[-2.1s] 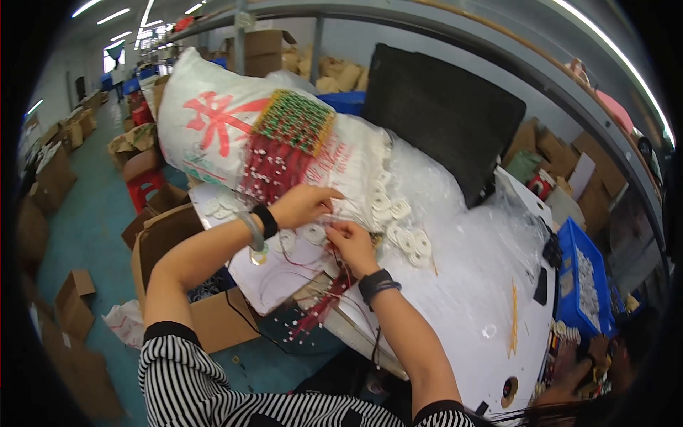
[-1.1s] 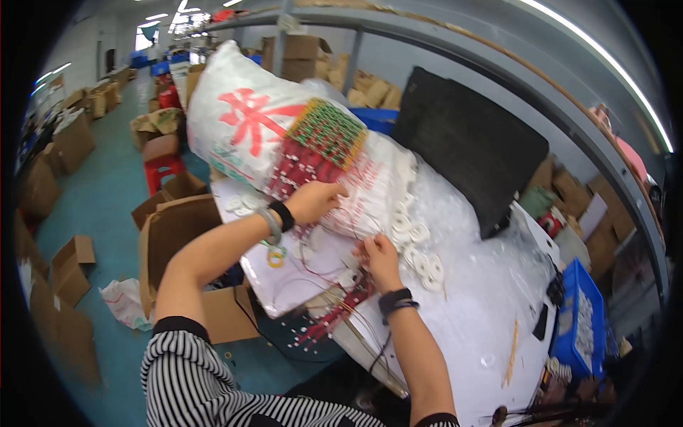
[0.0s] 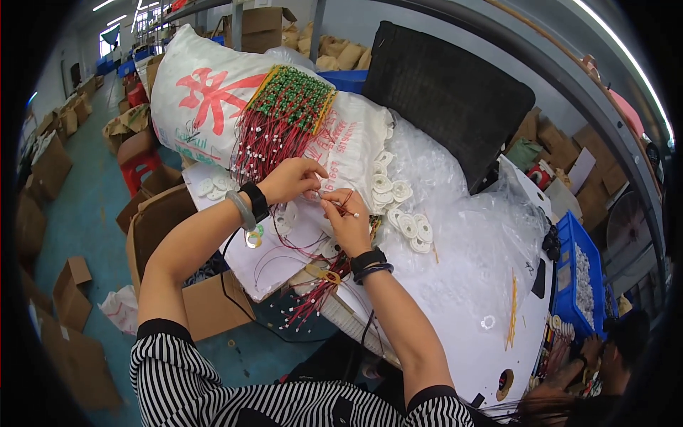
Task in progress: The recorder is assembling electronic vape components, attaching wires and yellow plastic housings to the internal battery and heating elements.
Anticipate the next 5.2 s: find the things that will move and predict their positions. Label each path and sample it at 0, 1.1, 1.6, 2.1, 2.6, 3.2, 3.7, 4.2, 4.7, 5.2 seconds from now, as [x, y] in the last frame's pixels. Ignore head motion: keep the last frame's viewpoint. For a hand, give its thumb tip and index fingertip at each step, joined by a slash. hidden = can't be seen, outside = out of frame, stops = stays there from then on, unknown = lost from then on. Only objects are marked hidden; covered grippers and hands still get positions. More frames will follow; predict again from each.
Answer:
white housing with green circuit board and wires: [331, 249] [330, 248] [329, 247] [334, 247] [333, 247] [313, 201] [322, 199] [325, 274] [418, 255] [439, 306]
yellow ring with wires: hidden hidden hidden [318, 269] hidden hidden hidden hidden hidden [410, 296]
yellow ring with wires: hidden hidden hidden [332, 276] hidden hidden hidden hidden hidden [414, 314]
left hand: [316, 185]/[323, 178] [316, 178]/[322, 172] [309, 187]/[314, 179] [306, 191]/[310, 188] [310, 186]/[313, 185] [311, 186]/[311, 186] [313, 180]/[315, 175] [299, 153]/[304, 146] [316, 237]/[321, 227] [328, 279]/[340, 263]
right hand: [324, 201]/[323, 197] [322, 202]/[322, 196] [332, 194]/[330, 189] [360, 189]/[355, 188] [364, 187]/[354, 185] [335, 188]/[333, 178] [312, 202]/[321, 190] [325, 287]/[310, 270] [426, 251]/[419, 239] [470, 317]/[468, 306]

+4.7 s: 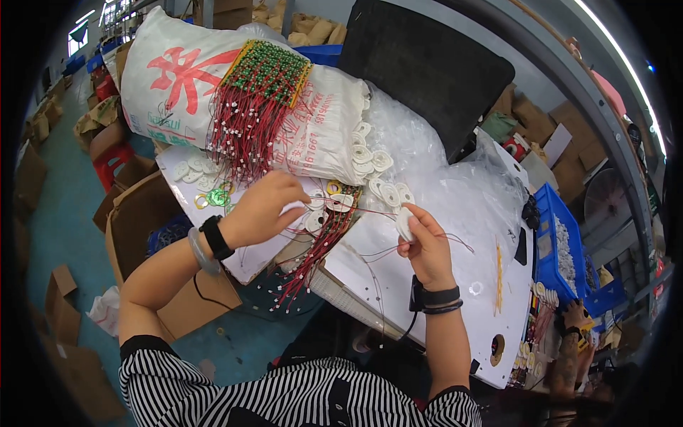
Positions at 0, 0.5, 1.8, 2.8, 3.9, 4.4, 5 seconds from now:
white housing with green circuit board and wires: [404, 224] [427, 276] [427, 276] [406, 278] [436, 290] [443, 308] [443, 313]
yellow ring with wires: hidden [396, 267] [414, 361] [453, 344] [444, 319] [440, 326] [447, 326]
yellow ring with wires: hidden [401, 284] hidden hidden [434, 332] [432, 340] [438, 338]
left hand: [300, 211]/[305, 201] [315, 254]/[326, 237] [437, 334]/[441, 316] [396, 284]/[414, 262] [434, 286]/[439, 270] [438, 304]/[445, 291] [439, 310]/[444, 300]
right hand: [413, 220]/[404, 208] [458, 285]/[455, 275] [428, 370]/[424, 353] [461, 352]/[458, 345] [433, 334]/[436, 326] [430, 339]/[433, 335] [440, 334]/[438, 327]

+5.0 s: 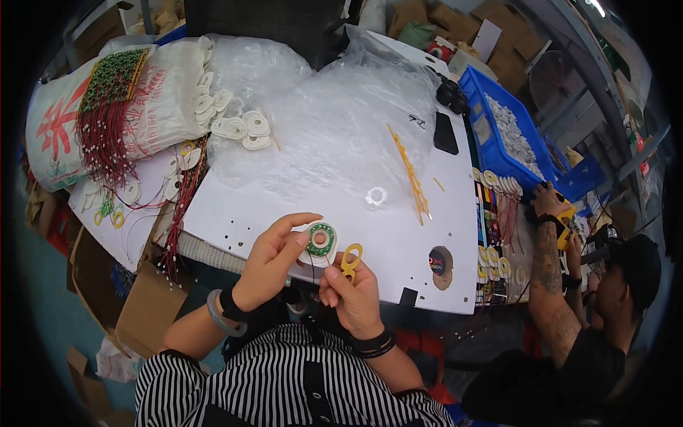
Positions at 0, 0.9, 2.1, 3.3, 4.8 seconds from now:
white housing with green circuit board and wires: [320, 240] [335, 250] [513, 270] [535, 285] hidden
yellow ring with wires: [353, 253] [372, 261] [516, 285] [548, 293] [336, 303]
yellow ring with wires: [348, 271] [367, 277] [504, 299] hidden hidden
left hand: [307, 239]/[318, 223] [322, 252]/[330, 234] [183, 275]/[281, 210] [338, 288]/[365, 270] [248, 169]/[250, 151]
right hand: [331, 268]/[331, 259] [352, 271]/[351, 267] [509, 285]/[503, 287] [534, 289]/[533, 296] [346, 306]/[338, 296]

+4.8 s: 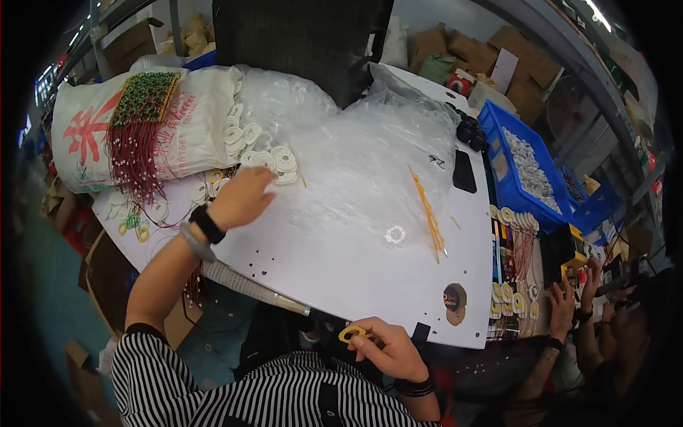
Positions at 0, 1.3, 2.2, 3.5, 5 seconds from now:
yellow ring with wires: [351, 333] [357, 336] [364, 322] [360, 332] [344, 316]
clear plastic ring: hidden hidden [354, 303] [351, 325] hidden
left hand: [275, 203]/[278, 185] [336, 245]/[344, 235] [342, 321]/[363, 301] [341, 321]/[353, 316] [332, 307]/[344, 306]
right hand: [360, 336]/[353, 326] [362, 340]/[354, 335] [370, 325]/[358, 321] [372, 329]/[359, 323] [360, 322]/[360, 313]

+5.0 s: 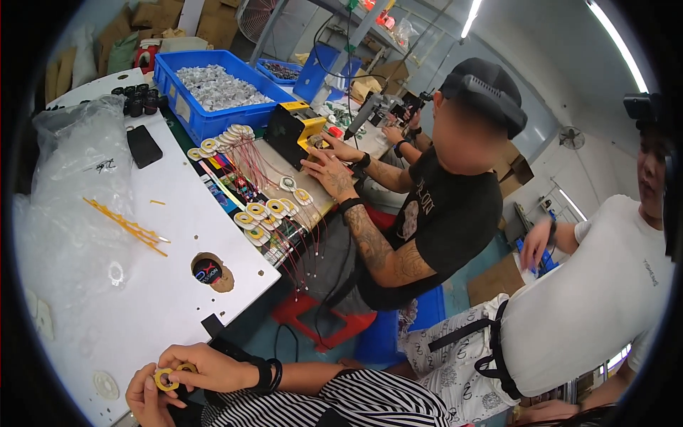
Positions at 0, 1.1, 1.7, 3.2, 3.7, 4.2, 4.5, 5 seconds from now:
yellow ring with wires: [165, 379] [169, 384] [163, 392] [181, 359] [176, 358] [166, 366] [167, 368] [173, 366]
yellow ring with wires: [186, 370] [185, 374] [184, 388] [197, 348] [196, 348] [185, 357] [185, 357] [193, 358]
white plastic housing: [106, 384] [106, 384] [106, 384] [107, 387] [116, 382] [163, 362] [166, 363] [171, 361]
left hand: [154, 381]/[160, 368] [151, 388]/[157, 370] [156, 391]/[154, 379] [108, 395]/[90, 371] [123, 393]/[113, 379] [150, 375]/[150, 357] [159, 380]/[151, 360] [165, 375]/[158, 364]
right hand: [172, 374]/[165, 365] [177, 380]/[164, 370] [239, 262]/[264, 218] [184, 355]/[177, 351] [182, 357]/[173, 354] [174, 364]/[163, 353] [175, 365]/[167, 350] [181, 366]/[174, 353]

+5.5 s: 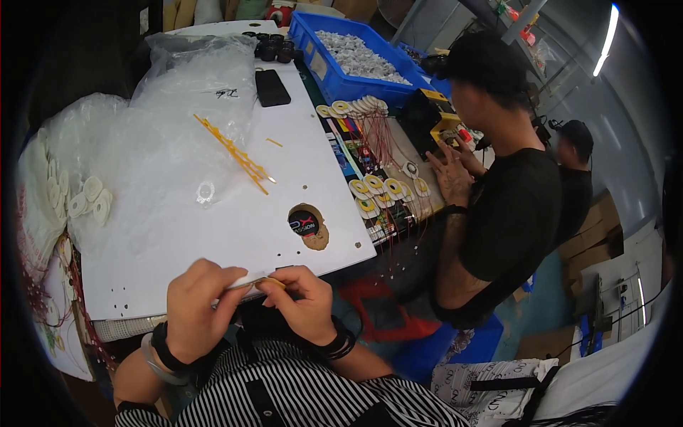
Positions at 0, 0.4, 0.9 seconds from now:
yellow ring with wires: [252, 282] [312, 187] [341, 193]
yellow ring with wires: [275, 283] [402, 276] [380, 310]
white plastic housing: [246, 281] [313, 191] [341, 195]
left hand: [240, 279]/[236, 271] [315, 186]/[309, 181] [341, 189]/[332, 177]
right hand: [265, 287]/[268, 276] [403, 275]/[404, 274] [388, 307]/[388, 305]

